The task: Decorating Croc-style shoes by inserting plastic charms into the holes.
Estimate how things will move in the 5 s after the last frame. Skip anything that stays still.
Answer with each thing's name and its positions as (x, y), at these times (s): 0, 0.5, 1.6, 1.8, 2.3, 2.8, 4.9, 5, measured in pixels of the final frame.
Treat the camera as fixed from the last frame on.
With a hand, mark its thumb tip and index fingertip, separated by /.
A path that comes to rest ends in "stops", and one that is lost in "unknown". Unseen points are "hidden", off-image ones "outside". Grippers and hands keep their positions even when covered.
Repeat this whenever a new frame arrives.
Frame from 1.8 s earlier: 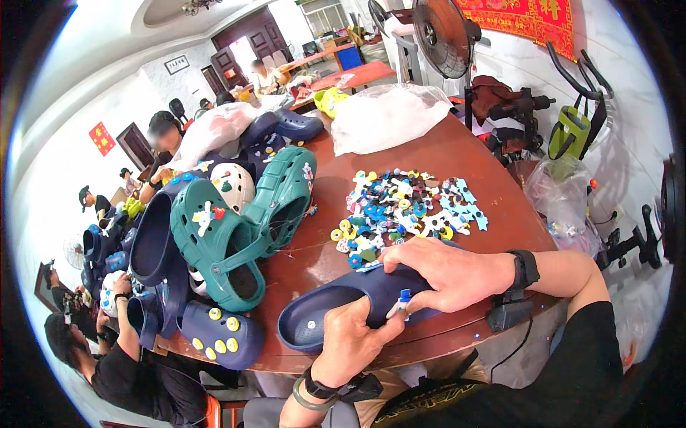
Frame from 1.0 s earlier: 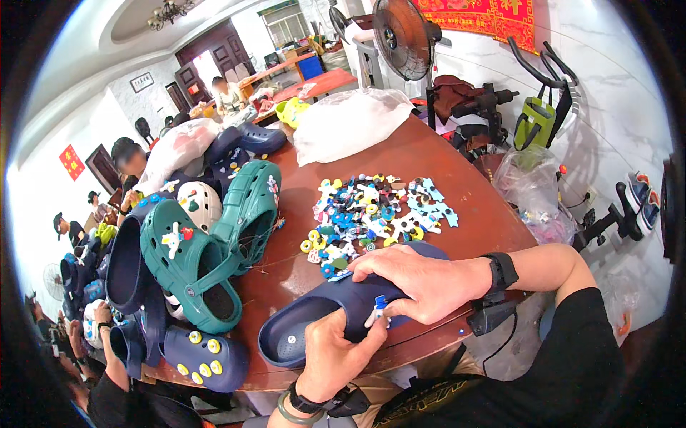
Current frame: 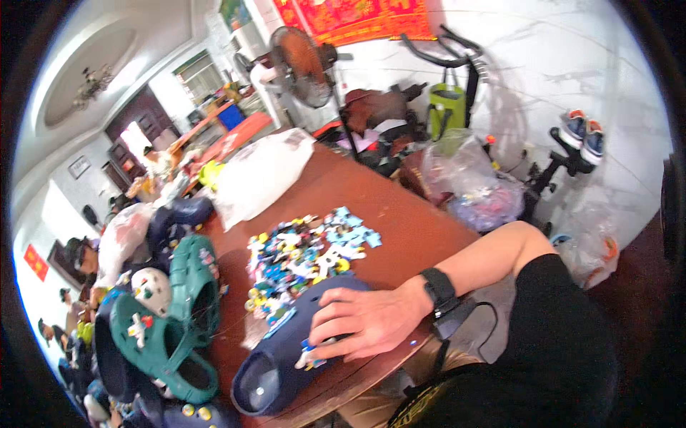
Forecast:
navy clog with Alice banner and bunny charms: (295, 345) (299, 340) (311, 335) (311, 340) (307, 351) (302, 350) stops
white bunny charm with blue hat: (307, 355) (305, 355) (318, 359) (316, 366) (321, 377) (327, 367) (328, 361) (329, 361)
round yellow charm: hidden hidden (342, 264) (341, 265) (328, 277) (335, 329) (334, 338) (335, 337)
left hand: outside outside (276, 423)/(249, 417) (293, 396)/(269, 390) (292, 402)/(271, 399) (305, 386)/(275, 382) (312, 380)/(284, 387) (312, 380)/(284, 387)
right hand: (351, 357)/(314, 357) (345, 349)/(314, 355) (340, 250)/(334, 246) (347, 273)/(333, 270) (340, 285)/(321, 276) (352, 328)/(336, 325) (353, 341)/(338, 335) (354, 338)/(337, 335)

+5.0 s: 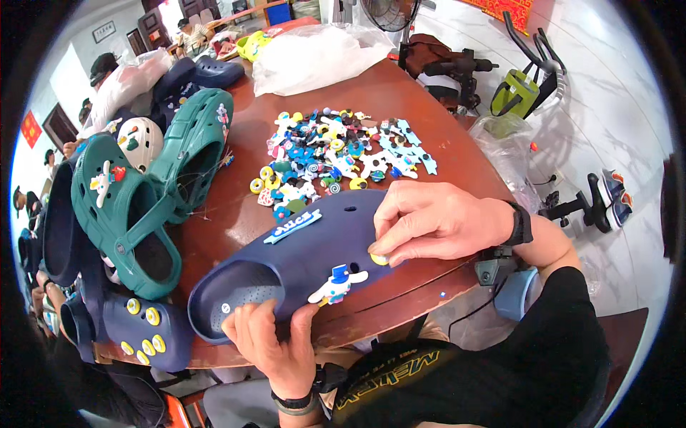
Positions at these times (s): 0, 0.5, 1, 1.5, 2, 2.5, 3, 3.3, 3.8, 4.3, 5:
navy clog with Alice banner and bunny charms: (302, 261) (319, 276) (320, 278) (317, 279) (326, 275) (306, 269) (312, 271) (305, 264) (314, 270) stops
white bunny charm with blue hat: (338, 285) (329, 324) (333, 327) (335, 324) (324, 323) (301, 315) (355, 293) (328, 294) (319, 305) (325, 306) (327, 306)
round yellow charm: (378, 257) (380, 299) (385, 301) (387, 299) (378, 299) (350, 290) (396, 275) (376, 271) (371, 280) (376, 280) (377, 280)
white bunny charm with blue hat: (346, 167) (346, 167) (382, 162) (366, 239) (356, 242) (326, 233) (366, 226) (350, 220) (347, 228) stops
small dark green charm: hidden (387, 177) (387, 177) (380, 179) (374, 181) (369, 183) (386, 184) (377, 174) (410, 263) (384, 234) (382, 233)
left hand: (312, 305)/(277, 305) (284, 334)/(253, 315) (312, 334)/(269, 331) (288, 339)/(268, 320) (299, 325)/(265, 323) (256, 323)/(231, 311) (327, 313)/(293, 312) (297, 314)/(267, 308) (291, 317)/(257, 313) (301, 318)/(260, 317) (305, 318)/(263, 317)
right hand: (396, 266)/(382, 255) (387, 152)/(387, 153) (378, 178)/(382, 169) (392, 251)/(383, 241) (392, 192)/(389, 191) (373, 187)/(368, 179) (388, 192)/(389, 187) (390, 176)/(383, 174) (409, 268)/(403, 259) (387, 240)/(383, 221) (386, 243)/(386, 231)

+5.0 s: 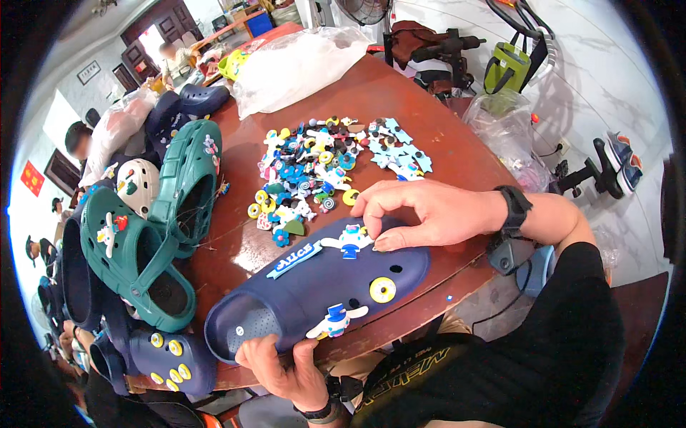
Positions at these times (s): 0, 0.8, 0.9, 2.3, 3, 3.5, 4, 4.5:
navy clog with Alice banner and bunny charms: (319, 288) (320, 286) (320, 286) (317, 282) (312, 280) (294, 273) (157, 105) (151, 147)
white bunny charm with blue hat: (337, 320) (334, 322) (333, 322) (349, 312) (345, 303) (344, 295) hidden hidden
round yellow charm: (382, 290) (380, 291) (380, 290) (392, 283) (384, 276) (374, 250) hidden hidden
white bunny charm with blue hat: (349, 241) (348, 240) (347, 240) (362, 234) (354, 232) (320, 211) hidden hidden
small dark green charm: (377, 246) (385, 243) (384, 244) (395, 238) (387, 236) (361, 202) hidden hidden
left hand: (316, 335)/(276, 338) (309, 332)/(274, 335) (307, 333)/(274, 335) (323, 329)/(290, 329) (297, 339)/(270, 340) (307, 355)/(287, 343) (148, 148)/(135, 137) (106, 148)/(100, 154)
right hand: (384, 254)/(382, 242) (404, 217)/(391, 213) (400, 203)/(388, 201) (402, 184)/(401, 175) (383, 219)/(373, 211) (376, 180)/(346, 159) (373, 204)/(351, 196) (380, 190)/(364, 187)

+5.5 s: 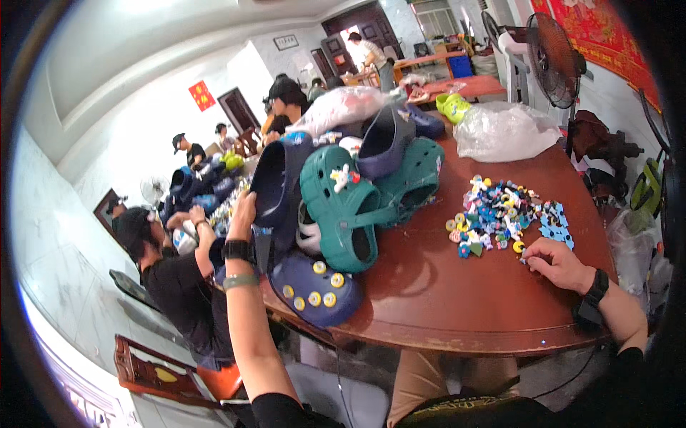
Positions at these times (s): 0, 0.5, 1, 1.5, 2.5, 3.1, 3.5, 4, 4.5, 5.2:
navy clog with blue flower charms: (278, 179) (278, 179) (288, 176) (372, 171) (503, 303) (510, 308) (513, 304) (494, 285) (448, 272) (443, 276)
white long-eared charm with yellow trim: hidden hidden hidden (351, 141) (492, 287) (502, 287) (511, 254) hidden hidden hidden
left hand: (253, 199)/(253, 195) (248, 223)/(246, 220) (274, 217)/(277, 222) (296, 269)/(296, 259) (463, 350)/(438, 324) (464, 360)/(436, 328) (462, 356)/(430, 326) (451, 324)/(420, 307) (441, 279)/(434, 268) (408, 269)/(410, 262)
right hand: (530, 263)/(526, 261) (537, 267)/(536, 266) (532, 268)/(533, 266) (531, 268)/(528, 267) (524, 304)/(514, 271) (506, 300)/(493, 286) (513, 259)/(503, 253) (527, 231)/(521, 238) (550, 210)/(548, 229) (549, 219)/(551, 237)

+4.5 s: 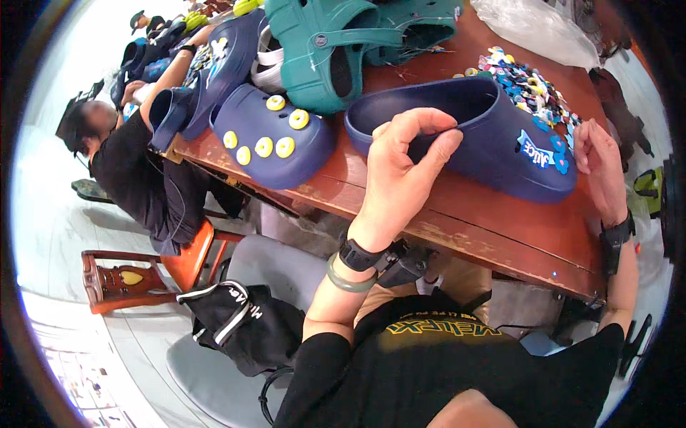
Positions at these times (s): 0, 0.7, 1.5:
left hand: (455, 142)/(447, 124) (414, 113)/(417, 104) (468, 148)/(453, 122)

